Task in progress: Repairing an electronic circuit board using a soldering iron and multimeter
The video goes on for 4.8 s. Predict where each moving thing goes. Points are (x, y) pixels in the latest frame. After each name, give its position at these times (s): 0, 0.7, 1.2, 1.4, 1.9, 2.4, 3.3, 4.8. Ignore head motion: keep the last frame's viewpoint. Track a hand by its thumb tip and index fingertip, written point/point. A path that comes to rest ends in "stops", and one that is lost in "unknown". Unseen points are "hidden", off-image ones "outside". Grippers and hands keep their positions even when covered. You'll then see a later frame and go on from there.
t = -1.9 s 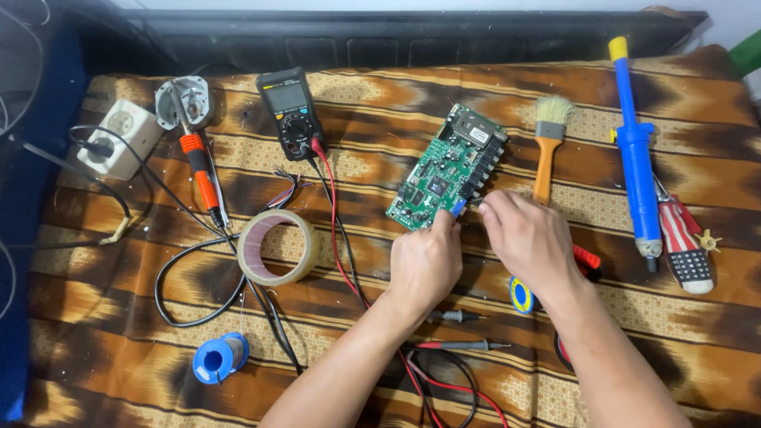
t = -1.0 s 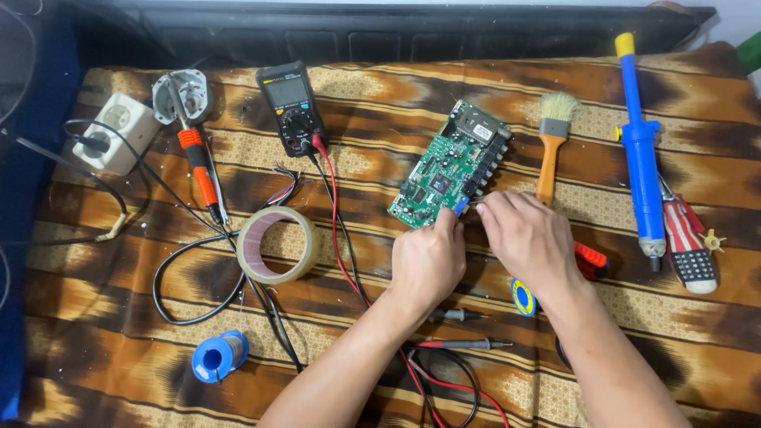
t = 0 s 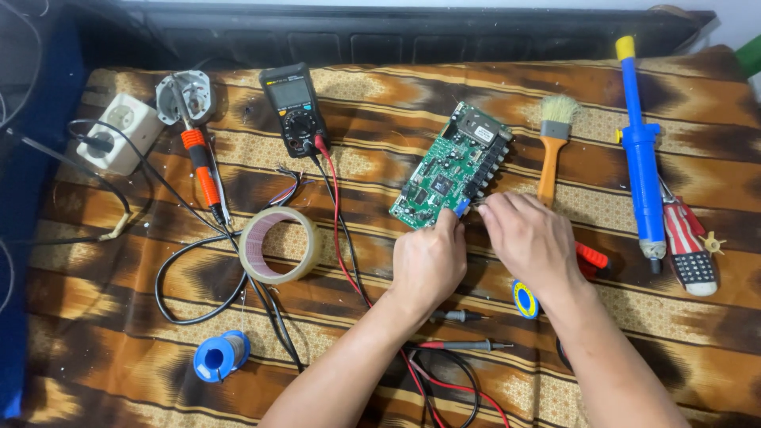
red and black utility knife: (589, 257) (590, 252) (589, 243) (586, 242) (591, 242) (586, 234) (587, 230) (592, 235)
left hand: (460, 230)/(451, 232) (462, 227)/(450, 229) (468, 218)/(465, 224) (478, 223)/(479, 211) (459, 205)/(461, 212) (471, 219)/(473, 220) (470, 223)/(475, 227) (461, 222)/(451, 226)
right hand: (485, 210)/(489, 210) (486, 204)/(488, 200) (486, 214)/(486, 209) (485, 215)/(484, 213) (492, 218)/(487, 212) (482, 230)/(477, 223) (490, 216)/(482, 207) (490, 210)/(494, 202)

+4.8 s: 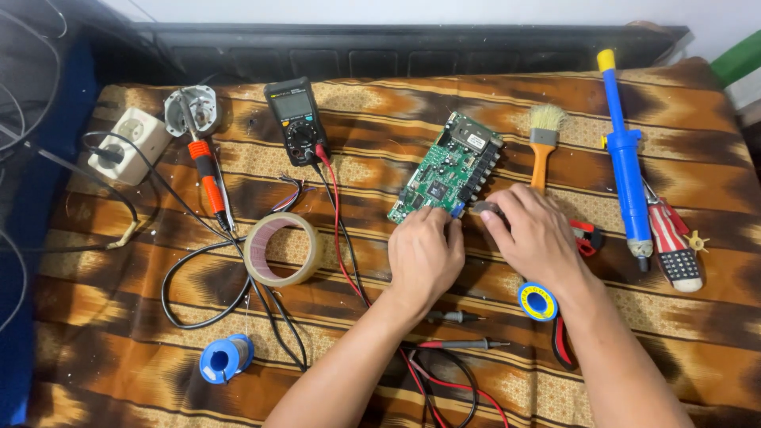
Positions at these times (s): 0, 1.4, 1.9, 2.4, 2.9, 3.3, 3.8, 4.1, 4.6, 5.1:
red and black utility knife: (581, 235) (510, 222) (506, 230) (501, 229) (573, 240) (580, 241) (579, 250) stops
left hand: (457, 225)/(447, 229) (464, 228)/(470, 241) (473, 231)/(476, 243) (469, 233)/(470, 222) (463, 229)/(459, 225) (457, 230)/(448, 230) stops
right hand: (485, 214)/(488, 206) (489, 213)/(488, 205) (485, 220)/(477, 212) (483, 221)/(479, 216) (485, 221)/(477, 211) (476, 219)/(484, 200) (481, 216)/(478, 215) stops

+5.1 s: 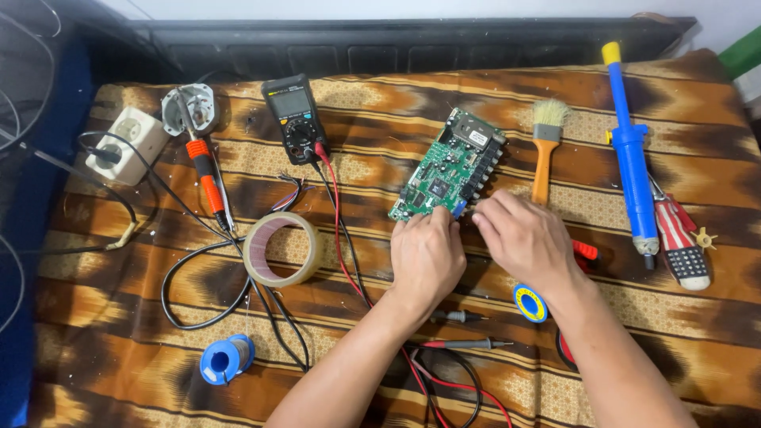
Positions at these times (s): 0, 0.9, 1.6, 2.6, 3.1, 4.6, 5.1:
red and black utility knife: (583, 251) (585, 254) (585, 254) (587, 256) (515, 241) (585, 234) (576, 231)
left hand: (455, 228)/(448, 231) (455, 228)/(447, 231) (455, 228)/(448, 231) (454, 228)/(447, 230) (464, 227)/(467, 231) (458, 213)/(459, 220) (466, 217)/(467, 224)

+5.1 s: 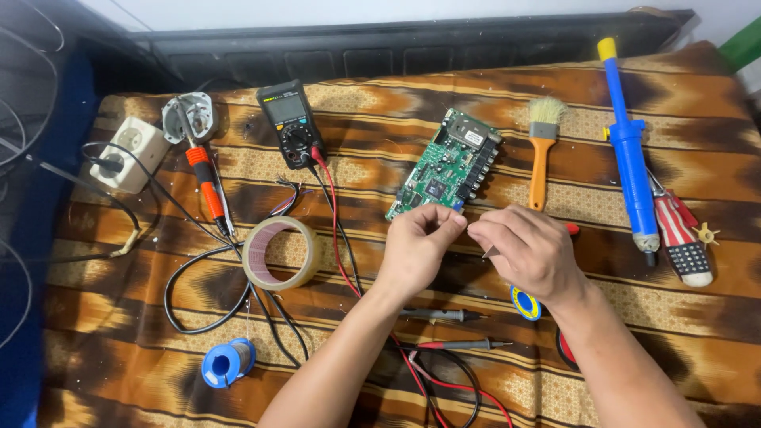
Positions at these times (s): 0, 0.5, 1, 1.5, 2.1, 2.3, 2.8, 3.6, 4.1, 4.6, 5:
red and black utility knife: (570, 229) (578, 229) (588, 239) (584, 265) (578, 266) stops
left hand: (461, 218)/(463, 224) (454, 214)/(450, 214) (452, 217)/(442, 221) (453, 221)/(442, 225) (454, 224)/(444, 229) (455, 226)/(446, 230) (457, 225)/(446, 228) (457, 223)/(449, 229) (454, 229)/(449, 233) (453, 231)/(448, 235) (453, 237)/(443, 241)
right hand: (470, 230)/(468, 228) (476, 228)/(477, 222) (475, 222)/(491, 206) (485, 214)/(478, 208) (477, 216)/(469, 212) (475, 214)/(468, 208) (478, 220)/(470, 213) (475, 220)/(470, 214) (477, 218)/(470, 213) (476, 218)/(470, 214) (476, 215)/(478, 216)

